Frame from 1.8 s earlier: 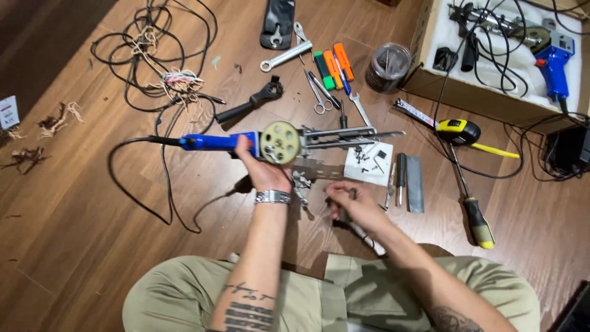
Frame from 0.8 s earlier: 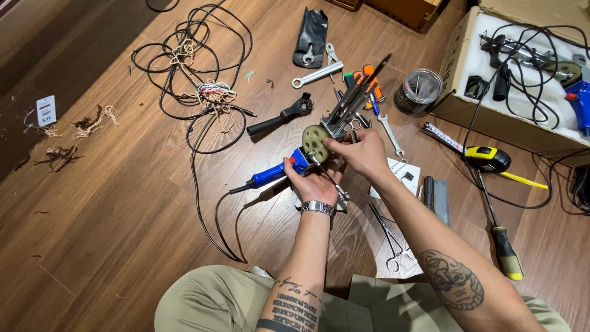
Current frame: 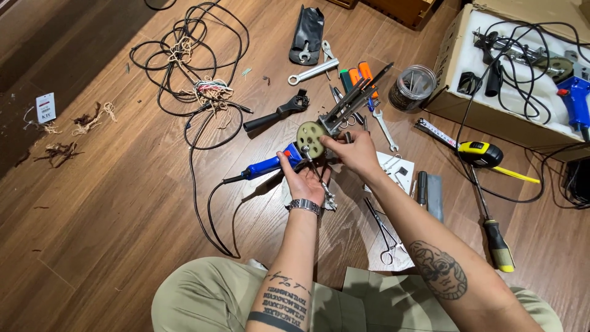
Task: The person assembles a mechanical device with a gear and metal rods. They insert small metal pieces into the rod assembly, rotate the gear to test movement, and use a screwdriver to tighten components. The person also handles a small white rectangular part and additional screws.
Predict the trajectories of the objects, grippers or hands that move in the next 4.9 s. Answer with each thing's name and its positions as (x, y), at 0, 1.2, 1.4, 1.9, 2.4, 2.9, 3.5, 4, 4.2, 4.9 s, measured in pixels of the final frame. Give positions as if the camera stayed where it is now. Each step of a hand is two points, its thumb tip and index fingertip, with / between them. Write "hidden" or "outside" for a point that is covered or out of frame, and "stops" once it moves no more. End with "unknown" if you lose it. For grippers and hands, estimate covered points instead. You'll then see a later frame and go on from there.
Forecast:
crumpled white tissue: (329, 201) (309, 208) (305, 207) (310, 196) (305, 200) (300, 204) (261, 188) (243, 177) stops
silver rectangular slider block: (348, 138) hidden hidden (343, 124) (351, 127) (388, 167) (372, 179) (373, 181) (373, 187) (340, 183)
left hand: (276, 150)/(307, 165) (300, 207)/(300, 203) (292, 210)/(294, 208) (303, 211)/(297, 195) (305, 195)/(299, 204) (296, 186)/(296, 194) (274, 200)/(254, 206) (300, 194)/(286, 189) (348, 193)/(340, 188) (344, 184)/(341, 173)
right hand: (319, 142)/(332, 151) (318, 141)/(335, 148) (315, 139)/(331, 141) (324, 136)/(341, 135) (324, 141)/(341, 133) (373, 179)/(380, 161) (367, 193)/(371, 171) (372, 194)/(379, 166) (368, 202)/(379, 176) (420, 185)/(417, 175)

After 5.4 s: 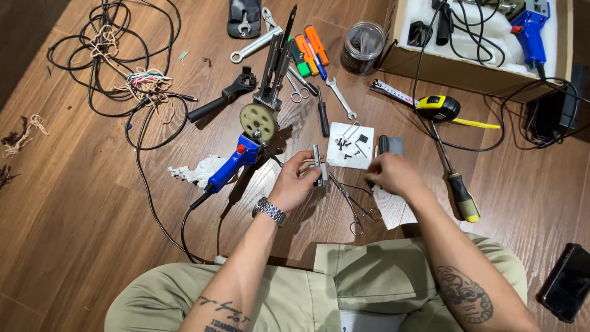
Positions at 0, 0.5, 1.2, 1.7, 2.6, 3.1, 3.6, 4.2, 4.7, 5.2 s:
silver rectangular slider block: (319, 171) (323, 172) (333, 184) (335, 186) (332, 184) (333, 181) (336, 184) (330, 178) (337, 170) (332, 177)
slim metal blade linkage: (360, 188) (351, 154) (346, 162) stops
left hand: (318, 171)/(320, 155) (316, 166)/(319, 153) (328, 177)/(335, 168) (334, 177)/(340, 168) (334, 186)/(337, 168) (333, 184)/(337, 167) (332, 183)/(339, 164) (336, 188)/(341, 167) (326, 183)/(338, 164) (336, 187)/(340, 167)
right hand: (368, 178)/(367, 177) (357, 163)/(349, 155) (356, 156)/(357, 139) (346, 155)/(347, 139) (356, 141)/(348, 134) (349, 156)/(344, 143) (350, 155)/(346, 142) (354, 159)/(348, 139) (355, 166)/(348, 137) (352, 158)/(348, 134)

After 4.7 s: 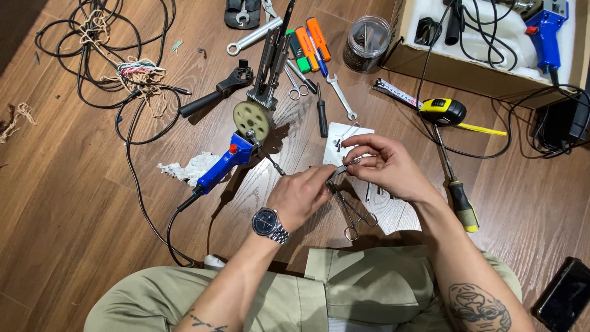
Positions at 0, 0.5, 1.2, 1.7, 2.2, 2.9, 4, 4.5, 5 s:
slim metal blade linkage: (343, 168) (338, 166) (326, 156) (326, 156) (325, 155) (324, 154) (324, 153) (326, 153) (331, 157)
thin dark hex key: hidden hidden hidden hidden hidden hidden (365, 158) (354, 142) (360, 143)
left hand: (321, 188)/(334, 168) (330, 193)/(336, 172) (321, 181)/(322, 159) (322, 182)/(322, 158) (322, 181)/(323, 157) (323, 181)/(325, 158) (320, 179)/(321, 156) (323, 178)/(324, 154) (329, 185)/(331, 161)
right hand: (351, 173)/(346, 142) (348, 163)/(345, 137) (344, 178)/(325, 171) (346, 177)/(326, 170) (387, 154)/(384, 149) (376, 158)/(373, 153) (365, 150)/(366, 153) (353, 148)/(349, 149) (343, 143)/(340, 134)

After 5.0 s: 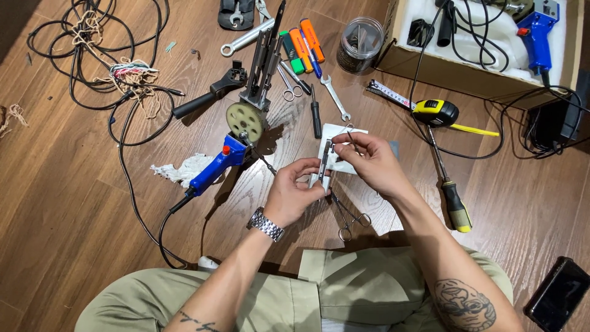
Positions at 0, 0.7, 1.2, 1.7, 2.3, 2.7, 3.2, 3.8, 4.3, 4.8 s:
thin dark hex key: (353, 144) (352, 147) (356, 143) (357, 144) (353, 145) (353, 145) (353, 145) (362, 130) (355, 145) (348, 157)
right hand: (336, 145)/(333, 135) (334, 155)/(334, 142) (334, 151)/(336, 140) (334, 152)/(336, 141) (333, 156)/(334, 144) (334, 155)/(336, 143) (334, 156)/(336, 143) (357, 134)/(357, 125) (343, 164)/(338, 157) (327, 156)/(325, 151)

